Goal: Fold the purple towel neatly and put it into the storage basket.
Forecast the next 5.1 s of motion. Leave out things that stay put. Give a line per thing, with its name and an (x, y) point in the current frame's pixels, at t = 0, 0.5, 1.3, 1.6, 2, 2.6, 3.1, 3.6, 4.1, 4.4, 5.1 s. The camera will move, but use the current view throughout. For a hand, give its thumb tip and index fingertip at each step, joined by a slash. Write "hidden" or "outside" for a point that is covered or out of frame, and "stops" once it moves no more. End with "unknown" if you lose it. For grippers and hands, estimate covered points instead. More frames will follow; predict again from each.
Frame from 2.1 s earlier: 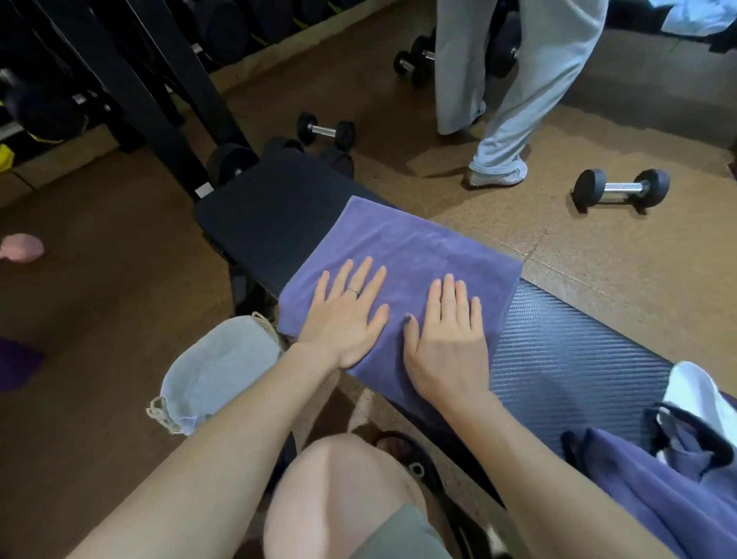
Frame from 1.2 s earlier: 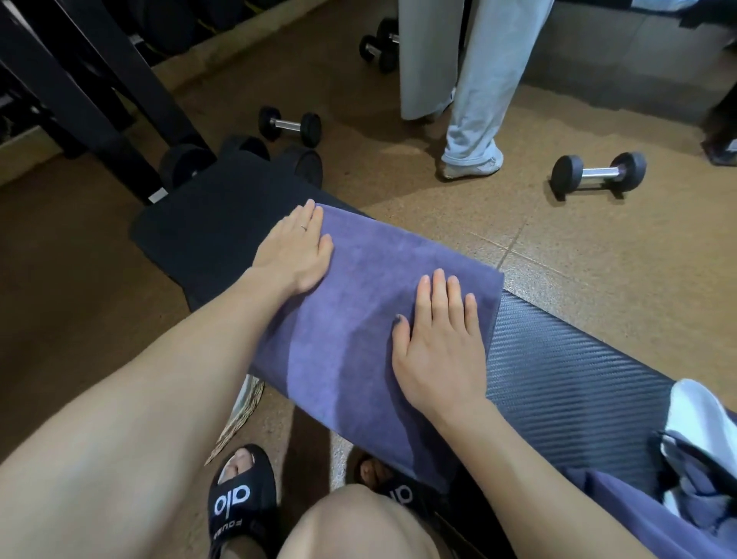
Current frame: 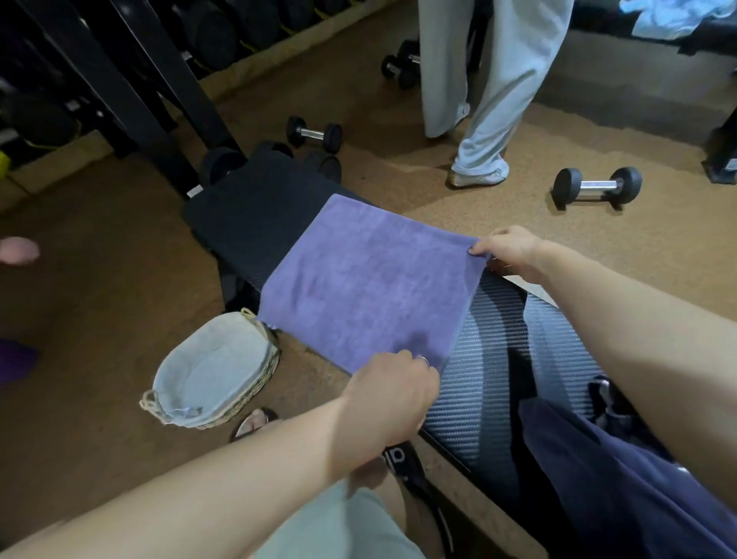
purple towel: (371, 288) (348, 271) (332, 272) (324, 273) (327, 273) (360, 286) (367, 287) (365, 287) (368, 287) (365, 287) (365, 292)
left hand: (419, 393)/(422, 381) (316, 323)/(302, 326) (257, 313)/(250, 314) (247, 312)/(243, 313) (261, 306)/(256, 306) (278, 289)/(272, 305) (274, 278)/(275, 294) (288, 308)/(272, 319) (269, 287)/(270, 293) (268, 291)/(267, 288) (275, 287)/(275, 284)
right hand: (470, 254)/(475, 251) (428, 183)/(428, 180) (350, 186)/(352, 196) (337, 187)/(337, 192) (339, 190)/(341, 197) (408, 215)/(411, 218) (422, 210)/(428, 222) (440, 221)/(444, 228) (423, 217)/(424, 223) (416, 217)/(418, 223) (421, 221)/(422, 219)

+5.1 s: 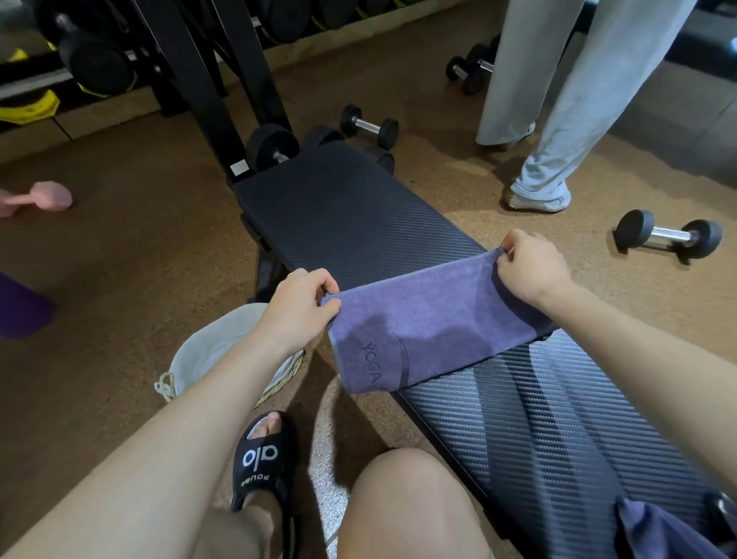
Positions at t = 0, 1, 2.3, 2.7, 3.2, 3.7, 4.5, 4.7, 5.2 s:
purple towel: (432, 320) (422, 318) (442, 323) (444, 314) (444, 314) (433, 308) stops
left hand: (334, 298)/(335, 294) (361, 355)/(352, 338) (406, 374)/(393, 379) (389, 338)/(376, 342) (384, 234)/(390, 234) (354, 233)/(355, 233) (405, 399)/(417, 375) (408, 412)/(418, 386) (433, 392)/(412, 385)
right hand: (507, 252)/(506, 249) (410, 212)/(401, 194) (501, 412)/(488, 383) (453, 411)/(455, 396) (439, 405)/(433, 357) (457, 396)/(447, 359) (462, 422)/(441, 383) (497, 346)/(503, 318) (497, 349)/(498, 309)

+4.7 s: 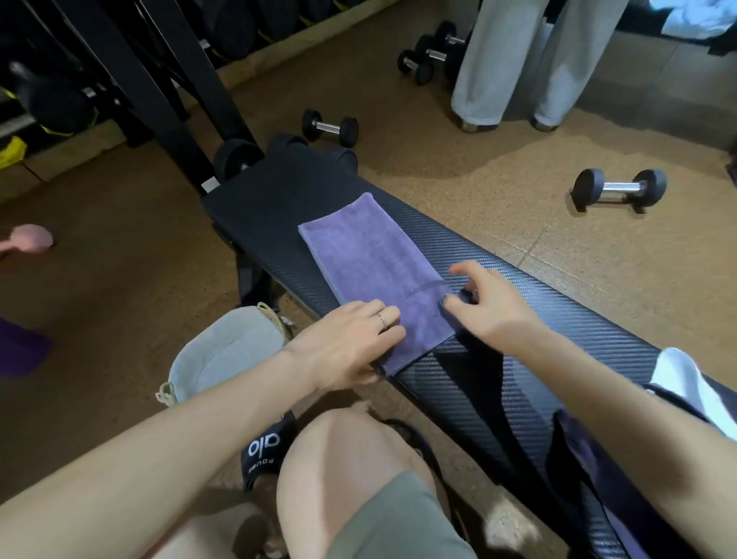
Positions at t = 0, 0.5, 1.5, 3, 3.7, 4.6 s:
purple towel: (380, 274) (381, 273) (371, 260) (365, 256) (360, 256) (358, 247)
left hand: (376, 368)/(381, 343) (390, 343)/(376, 343) (349, 294)/(352, 306) (337, 289)/(332, 283) (375, 315)/(354, 306) (347, 282)/(336, 273)
right hand: (445, 299)/(451, 276) (447, 302)/(445, 268) (426, 276)/(430, 277) (416, 253)/(425, 261) (420, 276)/(403, 262) (405, 242)/(406, 234)

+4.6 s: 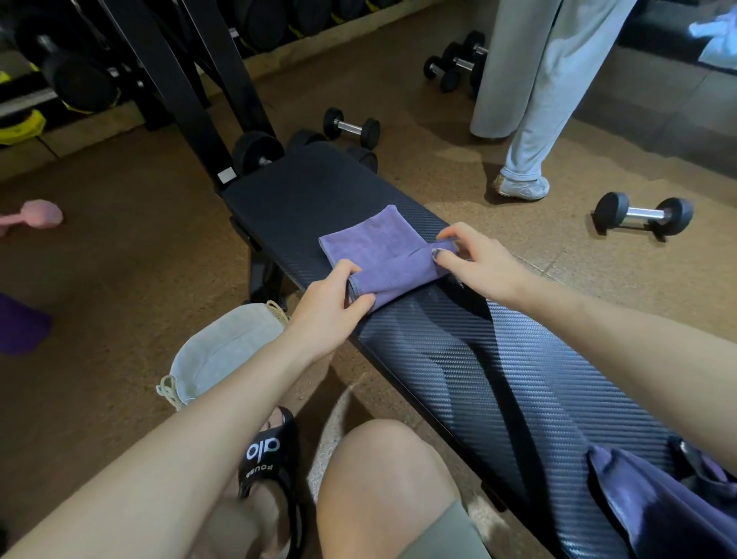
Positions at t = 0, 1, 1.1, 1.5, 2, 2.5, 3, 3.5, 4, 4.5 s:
purple towel: (386, 256) (378, 258) (377, 257) (377, 254) (375, 272) (370, 295) (306, 322) (203, 358) (218, 322) (254, 335)
left hand: (372, 292)/(361, 282) (361, 296)/(370, 292) (376, 302)/(369, 292) (353, 289)/(356, 275) (336, 278)/(334, 275) (345, 285)/(338, 294) (283, 285)/(282, 278) (191, 307)/(196, 304) (227, 315)/(199, 301) (257, 344)/(237, 327)
right hand: (434, 255)/(435, 246) (427, 269)/(416, 263) (432, 286)/(418, 266) (420, 274)/(412, 257) (408, 250)/(421, 255) (404, 281)/(407, 283) (346, 329)/(339, 304) (224, 355)/(231, 352) (229, 327)/(226, 322) (262, 331)/(268, 333)

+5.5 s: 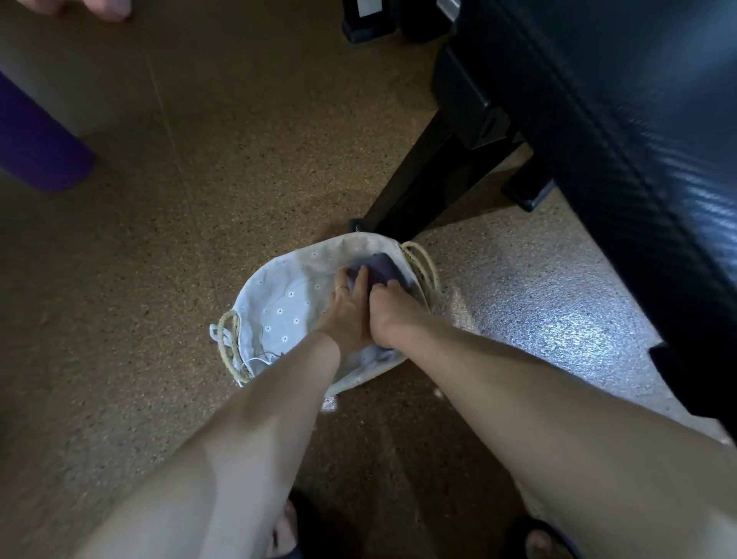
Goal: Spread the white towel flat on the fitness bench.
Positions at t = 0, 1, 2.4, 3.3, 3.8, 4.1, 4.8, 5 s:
purple towel: (378, 272) (432, 363) stops

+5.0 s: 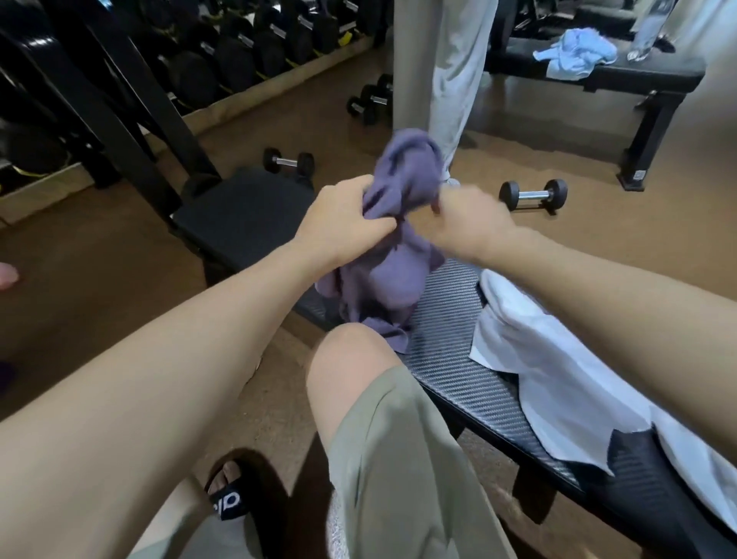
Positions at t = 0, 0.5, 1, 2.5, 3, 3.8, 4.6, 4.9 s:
purple towel: (389, 248) (327, 267) (330, 264) (344, 277) (332, 275) (321, 265) (320, 244) (321, 234)
left hand: (389, 217)/(373, 216) (335, 233)/(324, 219) (283, 212)/(287, 221) (254, 276)/(234, 254) (238, 269)/(241, 259) (214, 252)/(198, 242) (390, 301)/(397, 290) (371, 287)/(368, 292)
right hand: (433, 226)/(440, 216) (342, 221)/(337, 210) (371, 225)/(368, 219) (321, 268)/(319, 272) (300, 201)/(299, 197) (279, 193)/(289, 179) (412, 312)/(412, 295) (400, 291)/(406, 283)

